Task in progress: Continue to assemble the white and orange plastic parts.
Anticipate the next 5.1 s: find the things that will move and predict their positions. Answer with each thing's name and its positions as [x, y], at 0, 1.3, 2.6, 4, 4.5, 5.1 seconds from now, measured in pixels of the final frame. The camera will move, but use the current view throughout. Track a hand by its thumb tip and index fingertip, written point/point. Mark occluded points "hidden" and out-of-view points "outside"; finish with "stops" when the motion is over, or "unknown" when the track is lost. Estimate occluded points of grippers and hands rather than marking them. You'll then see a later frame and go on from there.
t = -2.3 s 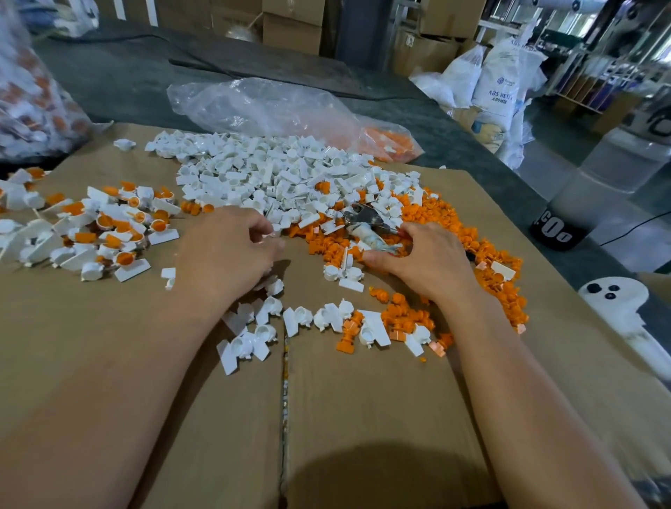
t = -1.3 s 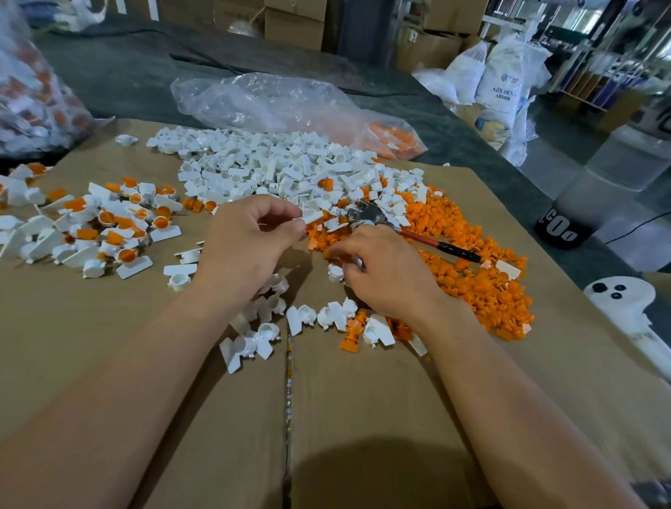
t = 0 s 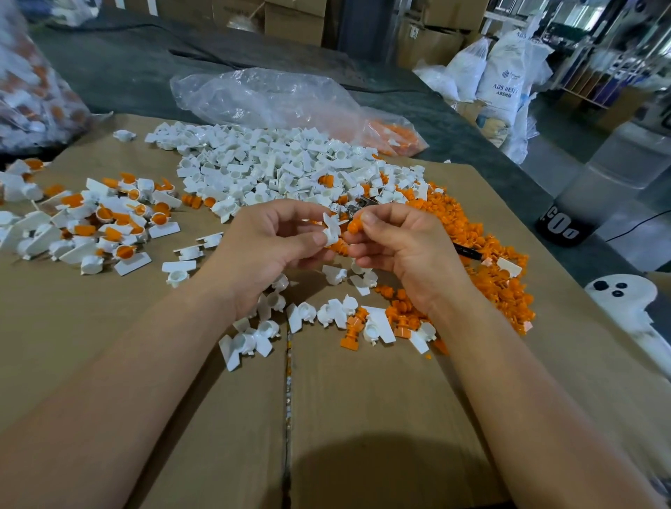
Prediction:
white plastic part: [331, 229] [331, 236] [316, 225] stops
orange plastic part: [355, 224] [338, 233] [327, 235] stops
left hand: [324, 242]/[333, 215] [334, 252]/[340, 223] [326, 240]/[318, 217] [328, 243]/[322, 242] stops
right hand: [356, 216]/[352, 217] [336, 235]/[331, 219] [320, 246]/[322, 204] [321, 251]/[323, 215] [321, 256]/[327, 213] [322, 257]/[321, 210]

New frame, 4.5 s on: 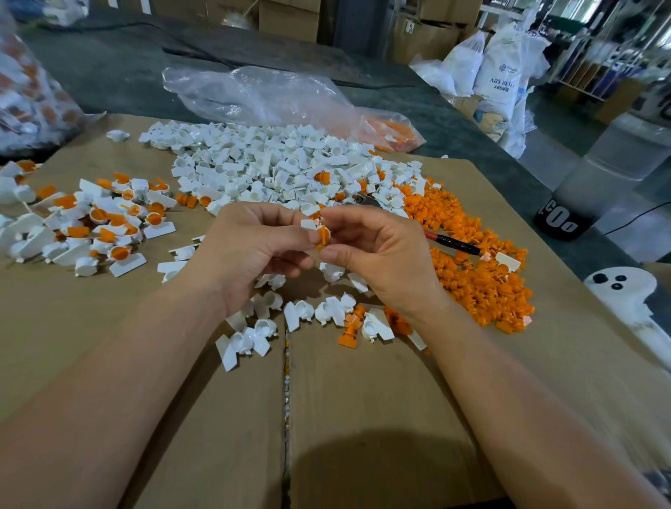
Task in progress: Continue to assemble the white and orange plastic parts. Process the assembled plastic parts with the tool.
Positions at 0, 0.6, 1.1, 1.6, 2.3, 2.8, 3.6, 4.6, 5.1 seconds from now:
pliers with red and black handles: [434, 236] [434, 236] [434, 236] [381, 242] [390, 201] [358, 207] [341, 224] [339, 220] [380, 216]
white plastic part: [310, 225] [311, 227] [313, 234] [308, 225] [302, 218] [275, 193] [273, 190] [267, 191] [156, 163]
orange plastic part: [324, 235] [324, 235] [327, 243] [321, 232] [316, 222] [291, 192] [289, 190] [283, 187] [139, 158]
left hand: [325, 241]/[316, 235] [325, 242]/[318, 234] [321, 252]/[318, 245] [317, 243]/[309, 231] [316, 230]/[308, 225] [290, 195]/[282, 194] [287, 197]/[281, 196] [281, 190]/[275, 192] [150, 161]/[177, 168]
right hand: [318, 253]/[323, 210] [319, 254]/[317, 207] [321, 252]/[320, 217] [372, 237]/[399, 195] [403, 232]/[406, 188] [355, 229]/[357, 204] [341, 248]/[340, 230] [336, 242]/[348, 230] [368, 235]/[401, 202]

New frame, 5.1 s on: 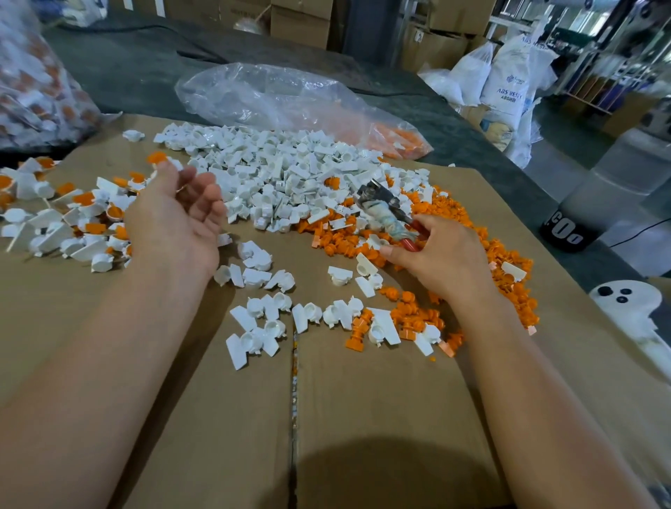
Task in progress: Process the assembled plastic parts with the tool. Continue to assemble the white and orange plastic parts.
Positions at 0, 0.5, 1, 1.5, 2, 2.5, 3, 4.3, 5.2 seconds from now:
pliers with red and black handles: [390, 222] [386, 237] [384, 239] [390, 226] [450, 257] stops
white plastic part: hidden hidden [270, 226] [296, 228] [303, 222] [312, 226] [323, 227] [330, 230] [324, 233]
orange plastic part: hidden hidden hidden hidden hidden [350, 228] [348, 223] [341, 233] [337, 238]
left hand: [167, 162]/[193, 169] [261, 210]/[266, 193] [255, 216]/[270, 207] [299, 235]/[303, 223] [307, 233]/[311, 210] [310, 239]/[320, 217] [311, 222]/[327, 212] [334, 245]/[327, 245] [327, 247]/[324, 246]
right hand: [376, 241]/[409, 209] [372, 256]/[408, 227] [368, 261]/[407, 223] [360, 221]/[369, 201] [334, 248]/[333, 231] [351, 229]/[341, 213] [337, 232]/[337, 222] [335, 232]/[340, 228] [336, 248]/[337, 206]

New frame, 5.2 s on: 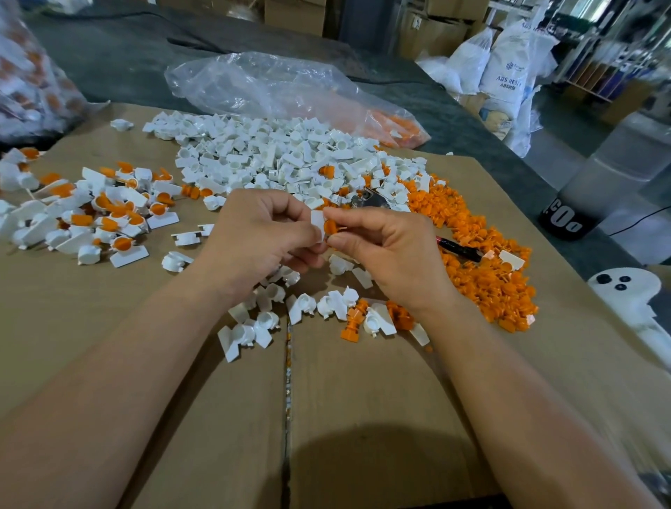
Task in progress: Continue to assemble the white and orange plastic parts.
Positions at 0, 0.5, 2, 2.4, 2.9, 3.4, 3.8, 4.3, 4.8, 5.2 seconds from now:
left hand: [321, 237]/[318, 236] [318, 235]/[312, 232] [330, 234]/[325, 224] [323, 238]/[321, 228] [330, 236]/[328, 225] [326, 237]/[320, 234] stops

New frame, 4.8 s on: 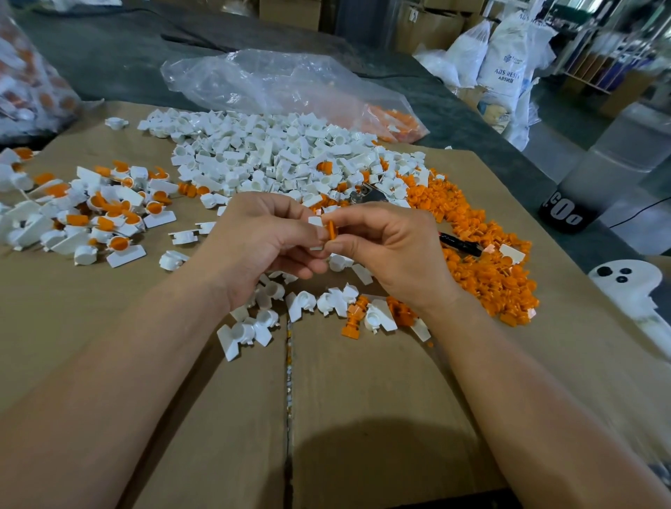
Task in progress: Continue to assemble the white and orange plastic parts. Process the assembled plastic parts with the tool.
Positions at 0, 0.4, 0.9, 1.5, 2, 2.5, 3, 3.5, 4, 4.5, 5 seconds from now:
pliers with red and black handles: [446, 239] [446, 239] [446, 239] [446, 239] [385, 232] [388, 229] [393, 178] [349, 208] [349, 214] [342, 219] [359, 200]
white plastic part: [317, 221] [316, 219] [315, 223] [316, 226] [311, 216] [306, 210] [286, 191] [274, 177] [277, 181] [271, 187] [273, 178]
orange plastic part: [331, 230] [330, 228] [330, 234] [332, 235] [326, 223] [323, 217] [301, 192] [291, 176] [293, 181] [285, 186] [263, 168]
left hand: [326, 241]/[321, 238] [330, 239]/[322, 235] [325, 243]/[320, 239] [326, 244]/[323, 242] [323, 235]/[317, 228] [321, 227]/[313, 214] [302, 201]/[293, 199] [293, 183]/[283, 179] [292, 186]/[287, 182] [289, 194]/[283, 192] [273, 175]/[271, 176]
right hand: [326, 236]/[325, 193] [324, 244]/[330, 186] [324, 245]/[323, 198] [323, 240]/[321, 199] [381, 225]/[410, 193] [384, 251]/[406, 224] [403, 214]/[403, 165] [367, 238]/[355, 189] [368, 245]/[348, 212] [355, 246]/[346, 234] [357, 224]/[369, 188]

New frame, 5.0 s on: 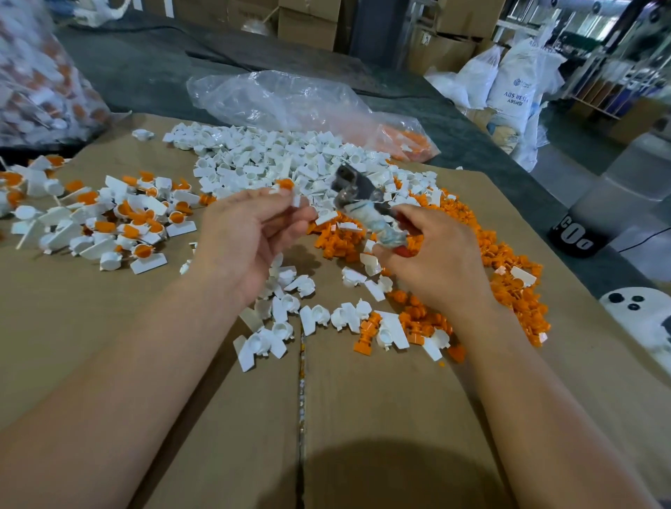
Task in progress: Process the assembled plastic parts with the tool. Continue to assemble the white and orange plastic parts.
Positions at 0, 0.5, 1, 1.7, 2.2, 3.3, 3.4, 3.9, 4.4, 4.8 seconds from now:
pliers with red and black handles: [375, 219] [396, 235] [391, 242] [463, 258] stops
white plastic part: hidden hidden hidden hidden [298, 220] [340, 237] [342, 235] [342, 240] [336, 232] [335, 230]
left hand: [293, 192]/[292, 193] [164, 166]/[198, 170] [298, 245]/[286, 240] [303, 224]/[310, 218] [312, 243]/[314, 209] [347, 261]/[361, 223] [345, 252]/[363, 221] [348, 260]/[359, 226] [340, 251]/[348, 225] [343, 247]/[348, 232]
right hand: [372, 242]/[383, 207] [379, 256]/[413, 221] [376, 267]/[410, 227] [331, 245]/[327, 231] [345, 256]/[321, 248] [351, 235]/[346, 225] [351, 235]/[346, 225] [348, 240]/[343, 226] [343, 243]/[344, 204] [336, 253]/[337, 217]

